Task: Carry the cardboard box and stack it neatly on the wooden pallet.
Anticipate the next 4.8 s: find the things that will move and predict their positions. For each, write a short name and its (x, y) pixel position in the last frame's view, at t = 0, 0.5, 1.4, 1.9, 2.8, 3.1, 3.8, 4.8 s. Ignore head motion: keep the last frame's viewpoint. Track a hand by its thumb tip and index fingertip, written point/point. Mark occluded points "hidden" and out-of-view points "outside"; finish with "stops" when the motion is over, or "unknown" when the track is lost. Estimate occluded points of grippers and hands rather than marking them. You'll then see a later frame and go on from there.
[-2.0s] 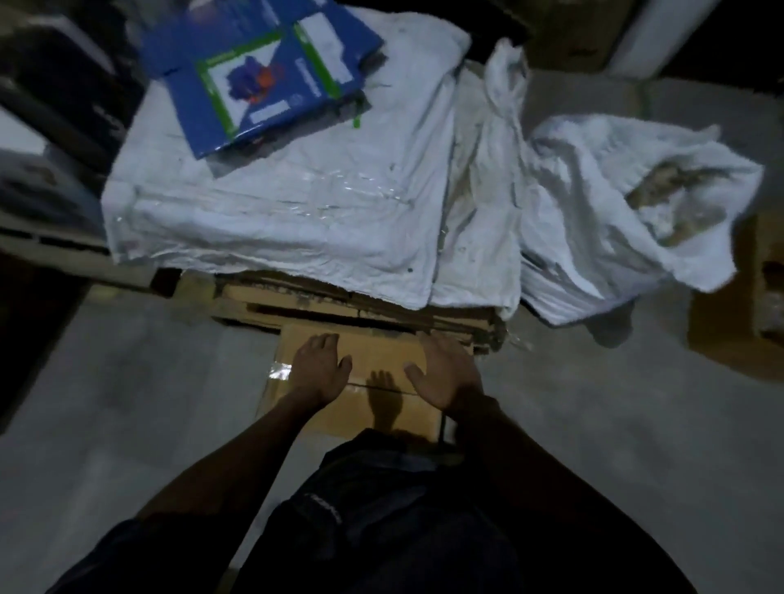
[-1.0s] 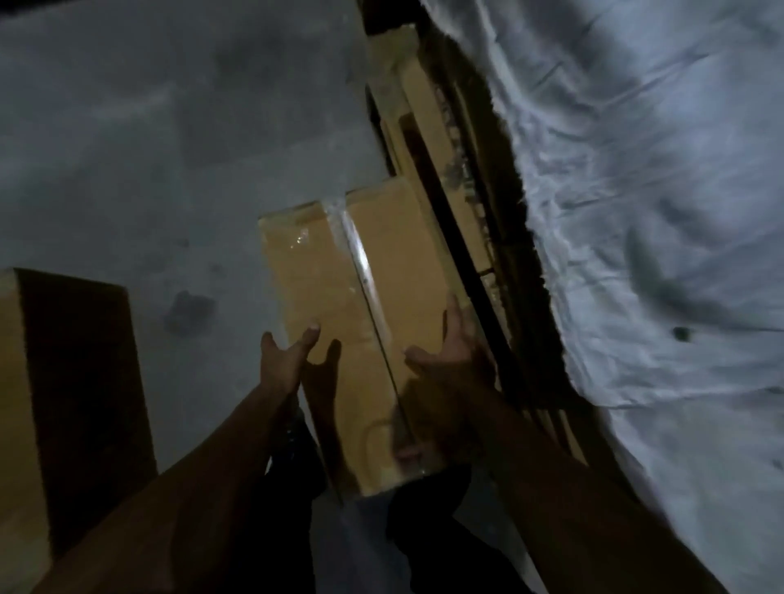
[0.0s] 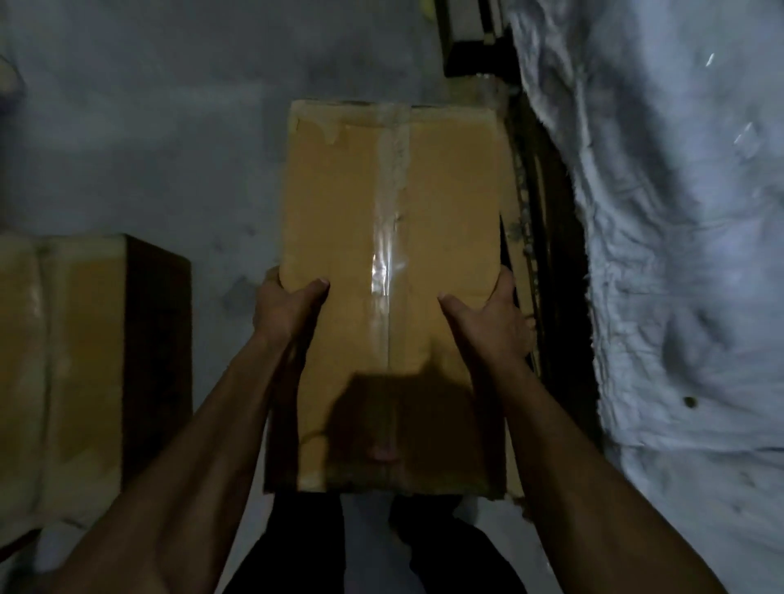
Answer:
cardboard box with pink sticker: (391, 300) hidden hidden hidden hidden outside outside outside
left hand: (327, 279)/(308, 274) outside unknown
right hand: (443, 290)/(506, 262) outside unknown

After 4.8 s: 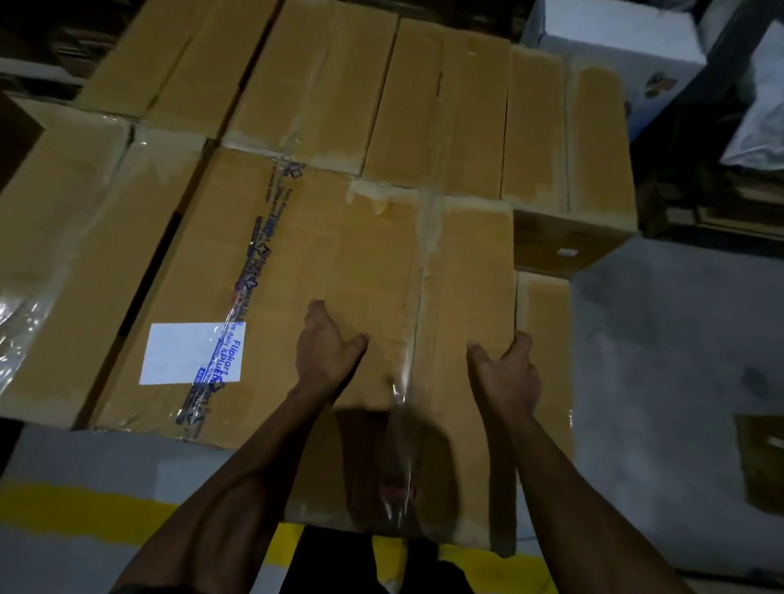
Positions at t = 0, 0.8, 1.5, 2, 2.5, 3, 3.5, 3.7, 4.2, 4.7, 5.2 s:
cardboard box with pink sticker: (410, 361) (406, 337) (406, 333) (408, 323) (406, 340) (405, 339) (406, 340) (407, 339) (409, 345) stops
left hand: (370, 332)/(324, 304) (368, 323)/(317, 287) (367, 327)/(327, 300) (342, 368)/(325, 320) (310, 473)/(302, 412) (295, 461)/(302, 412) (297, 459)/(300, 416) (291, 460)/(301, 416) (317, 510)/(310, 461) (394, 567)/(394, 515) (588, 589)/(595, 541)
right hand: (472, 341)/(514, 334) (457, 331)/(494, 325) (454, 326)/(493, 319) (443, 414)/(473, 375) (436, 495)/(458, 442) (442, 484)/(455, 446) (449, 487)/(455, 445) (453, 492)/(456, 443) (452, 537)/(465, 514) outside outside

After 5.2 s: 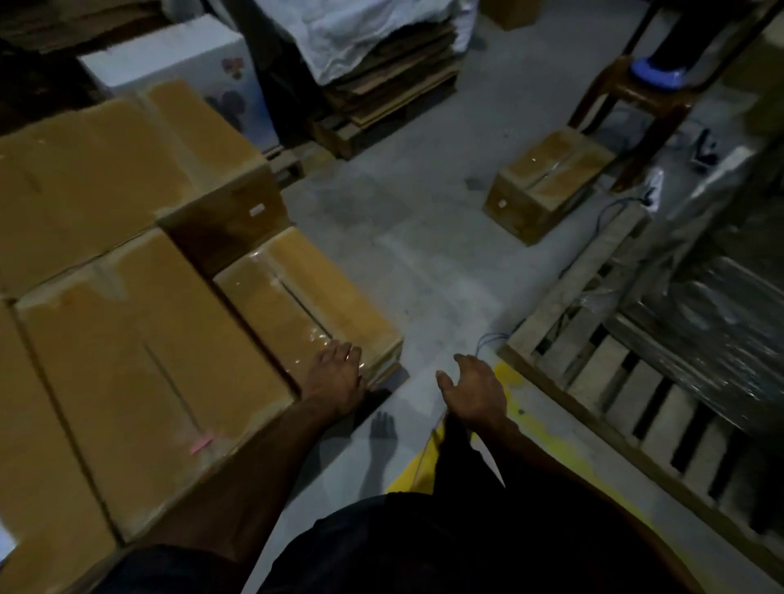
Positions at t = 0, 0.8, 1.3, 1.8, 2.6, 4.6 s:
left hand: (366, 372)/(357, 345) (480, 158)/(472, 146) (507, 59)/(504, 58) (563, 14)/(561, 16) (617, 25)/(627, 34) (567, 166)/(578, 181)
right hand: (440, 370)/(458, 353) (530, 174)/(543, 178) (543, 82)/(552, 95) (579, 43)/(585, 59) (588, 42)/(586, 63) (542, 154)/(516, 154)

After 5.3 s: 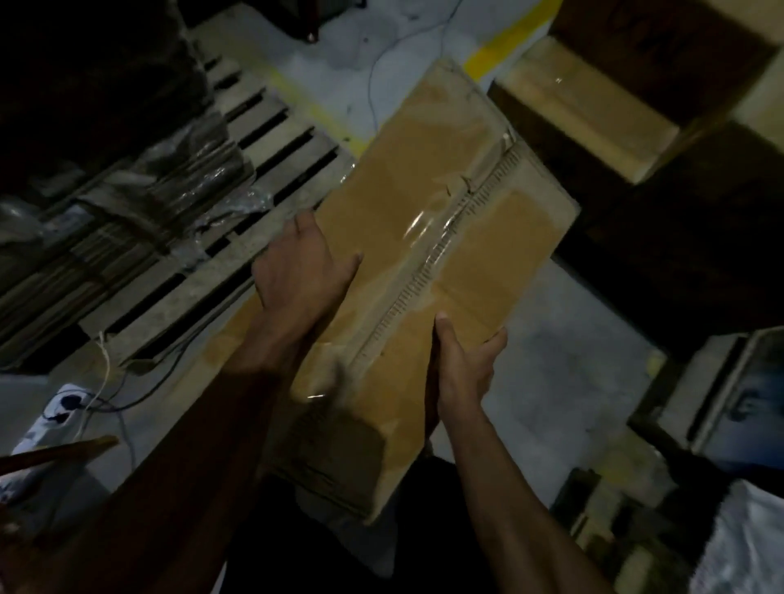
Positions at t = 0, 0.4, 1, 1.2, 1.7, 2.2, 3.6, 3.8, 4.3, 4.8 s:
worn cardboard box with torn seam: (410, 284) (570, 160) outside outside outside outside outside outside outside outside
left hand: (363, 246)/(311, 214) (526, 87)/(419, 43) outside outside outside outside outside outside outside outside
right hand: (445, 312)/(506, 330) (646, 183)/(705, 199) outside outside outside outside outside outside outside outside

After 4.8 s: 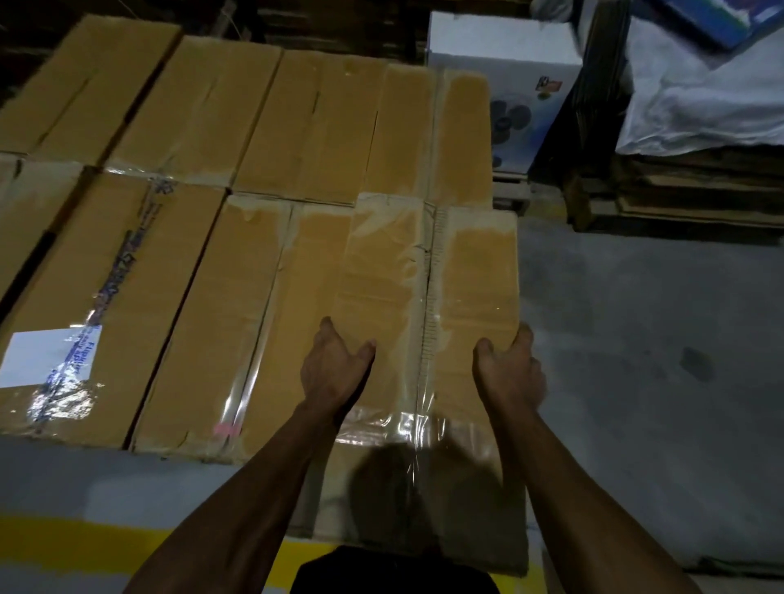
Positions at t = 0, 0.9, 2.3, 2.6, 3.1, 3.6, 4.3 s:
worn cardboard box with torn seam: (425, 374) (423, 343) (416, 347) (413, 362) (412, 370) (413, 369) (410, 356)
left hand: (373, 335)/(334, 323) (380, 336)/(339, 319) (362, 396)/(336, 357) (337, 474)/(324, 420) (330, 476)/(323, 423) (328, 471)/(323, 427) (312, 469)/(320, 425)
right hand: (484, 336)/(518, 325) (469, 328)/(500, 318) (465, 397)/(481, 365) (449, 475)/(474, 423) (438, 503)/(466, 430) (444, 488)/(465, 429) (441, 483)/(468, 430)

